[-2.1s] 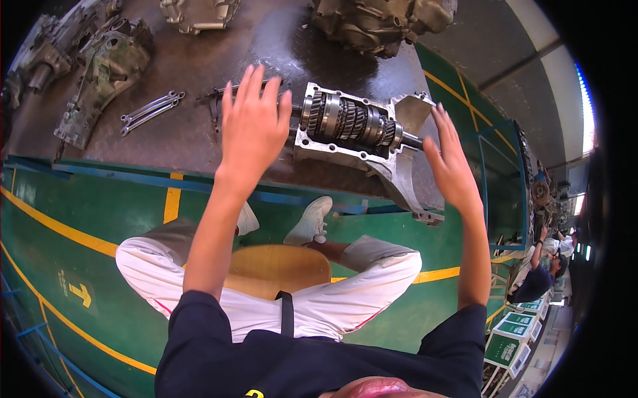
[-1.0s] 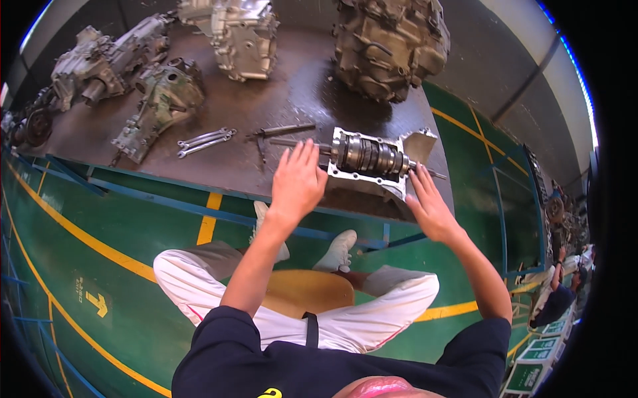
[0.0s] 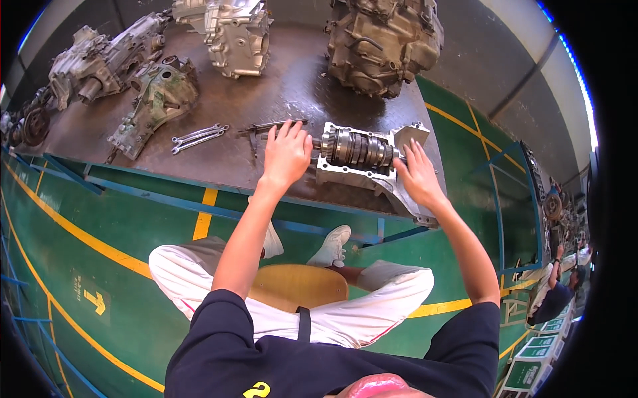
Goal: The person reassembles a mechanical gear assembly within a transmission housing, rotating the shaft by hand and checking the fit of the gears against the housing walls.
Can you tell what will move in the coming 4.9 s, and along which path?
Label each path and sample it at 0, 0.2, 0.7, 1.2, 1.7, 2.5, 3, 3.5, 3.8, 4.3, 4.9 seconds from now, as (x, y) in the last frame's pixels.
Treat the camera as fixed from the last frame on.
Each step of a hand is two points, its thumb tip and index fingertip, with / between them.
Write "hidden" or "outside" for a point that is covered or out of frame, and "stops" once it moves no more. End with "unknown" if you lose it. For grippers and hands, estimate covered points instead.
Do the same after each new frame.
steel gear shaft assembly: (360, 149) (361, 150) (360, 153) (358, 149) (359, 150) (355, 153) (359, 153) (353, 160) (356, 161) (367, 164) (368, 160)
left hand: (308, 139)/(303, 131) (306, 154)/(302, 137) (309, 117)/(303, 106) (313, 132)/(307, 129) (296, 166)/(298, 146) (305, 143)/(301, 129) (293, 141)/(293, 124) (296, 135)/(293, 132) (297, 130)/(291, 126) (303, 137)/(300, 132) (316, 128)/(314, 118)
right hand: (396, 161)/(407, 144) (398, 188)/(411, 163) (404, 137)/(413, 120) (393, 158)/(405, 145) (409, 186)/(420, 164) (391, 173)/(406, 153) (420, 171)/(421, 149) (418, 184)/(422, 169) (428, 179)/(431, 162) (441, 193)/(446, 176) (448, 169)/(447, 179)

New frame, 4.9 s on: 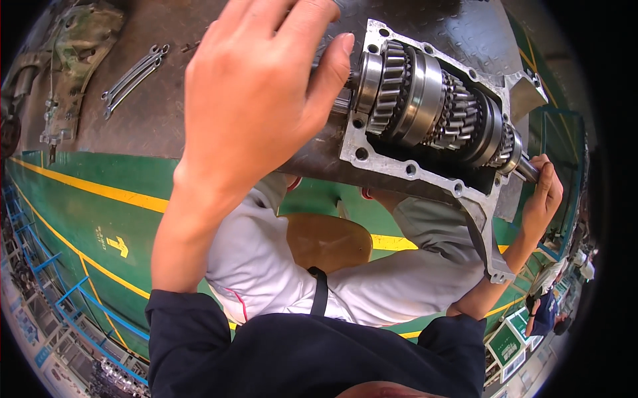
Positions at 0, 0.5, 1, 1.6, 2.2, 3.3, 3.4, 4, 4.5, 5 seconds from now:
steel gear shaft assembly: (449, 111) (438, 104) (428, 103) (428, 105) (431, 107) (402, 88) (320, 62) (326, 65) stops
left hand: (344, 35)/(338, 9) (349, 33)/(338, 13) (318, 24)/(302, 16) (319, 23)/(304, 12) (319, 28)/(308, 17) (281, 29)/(275, 14) (268, 33)/(271, 12) (277, 26)/(269, 15) (277, 20)/(269, 15) (285, 21)/(270, 17)
right hand: (547, 166)/(537, 170) (532, 166)/(528, 170) (518, 166)/(527, 159) (518, 168)/(529, 158) (518, 169)/(530, 162) (487, 172)/(485, 147) (474, 186)/(479, 156) (466, 178)/(471, 143) (477, 182)/(479, 149) (466, 183)/(475, 149)

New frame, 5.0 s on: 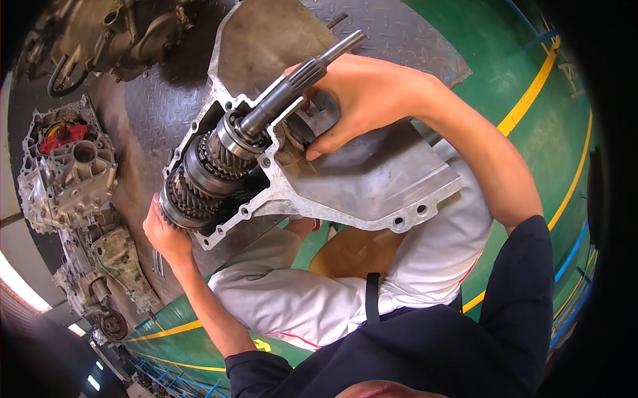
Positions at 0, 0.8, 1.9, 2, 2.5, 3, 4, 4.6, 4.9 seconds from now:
steel gear shaft assembly: (207, 172) (213, 168) (215, 129) (210, 135) (202, 128) (213, 117) (208, 123) stops
left hand: (160, 198)/(162, 192) (165, 199)/(161, 188) (147, 192)/(148, 193) (143, 192)/(147, 191) (137, 203)/(139, 193) (152, 182)/(158, 166) (146, 186)/(155, 176) stops
right hand: (315, 152)/(304, 109) (328, 143)/(307, 98) (303, 48)/(285, 40) (284, 54)/(274, 45) (252, 44)/(267, 30) (278, 53)/(281, 41) (295, 24)/(304, 39) (298, 27)/(301, 37) (290, 46)/(279, 25)

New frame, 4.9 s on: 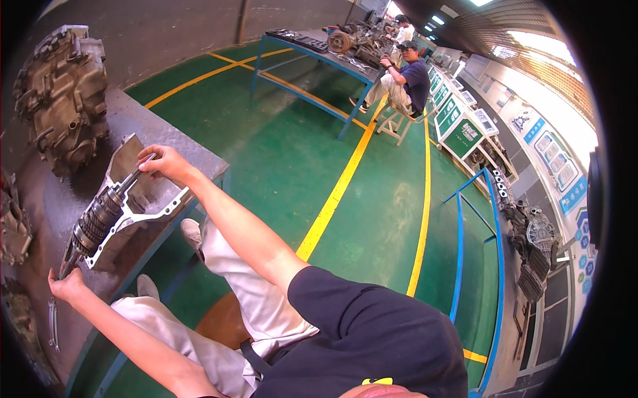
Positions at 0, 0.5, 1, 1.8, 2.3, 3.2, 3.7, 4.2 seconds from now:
left hand: (50, 267)/(53, 267) (50, 259)/(55, 265) (51, 260)/(56, 266) (52, 263)/(55, 267) (52, 257)/(58, 254) (55, 262)/(60, 264) (53, 266)/(59, 268) (52, 267)/(57, 269)
right hand: (140, 167)/(138, 158) (143, 169)/(136, 159) (142, 172)/(136, 160) (143, 171)/(138, 155) (140, 163)/(145, 142) (145, 161)/(146, 160) (138, 166)/(144, 167) (137, 159)/(141, 165)

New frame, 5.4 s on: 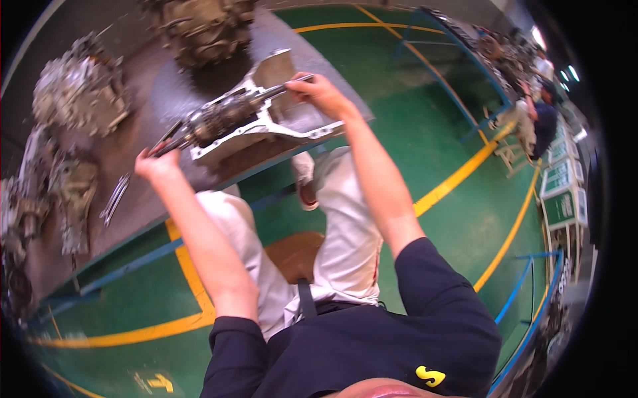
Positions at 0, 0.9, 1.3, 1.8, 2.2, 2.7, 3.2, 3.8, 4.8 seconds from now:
left hand: (145, 148)/(149, 152) (141, 146)/(146, 152) (141, 145)/(147, 150) (163, 141)/(161, 140) (169, 134)/(172, 137) (177, 141)/(186, 138) (182, 135)/(194, 137) (157, 156)/(158, 156) (154, 148)/(164, 142)
right hand: (289, 84)/(289, 88) (291, 81)/(291, 86) (292, 79)/(292, 84) (294, 80)/(295, 85) (301, 67)/(293, 76) (297, 69)/(289, 79) (295, 73)/(289, 81) (296, 85)/(293, 70) (294, 88)/(292, 77)

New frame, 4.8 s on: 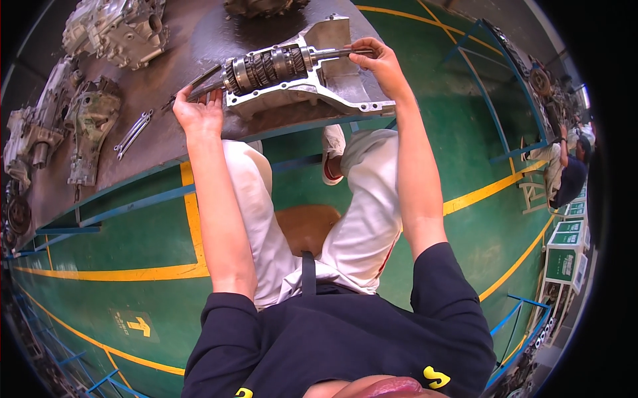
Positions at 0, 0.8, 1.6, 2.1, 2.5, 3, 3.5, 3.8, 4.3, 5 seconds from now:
steel gear shaft assembly: (267, 68) (269, 67) (269, 66) (268, 67) (268, 68) (273, 66) (270, 67) (269, 67) (268, 66) (285, 60)
left hand: (188, 85)/(200, 81) (189, 90)/(199, 87) (189, 93)/(203, 87) (185, 95)/(201, 81) (186, 102)/(201, 88) (190, 97)/(204, 84) (188, 99)/(201, 86) (190, 90)/(198, 82) (193, 84)/(207, 77) (211, 70)/(225, 67)
right hand: (351, 56)/(351, 45) (348, 51)/(351, 53) (349, 47)/(352, 48) (349, 55)/(350, 44) (345, 54)/(348, 44) (353, 48)/(358, 46) (355, 57)/(353, 46) (351, 54)/(350, 43) (349, 44)/(355, 46) (365, 48)/(365, 43)

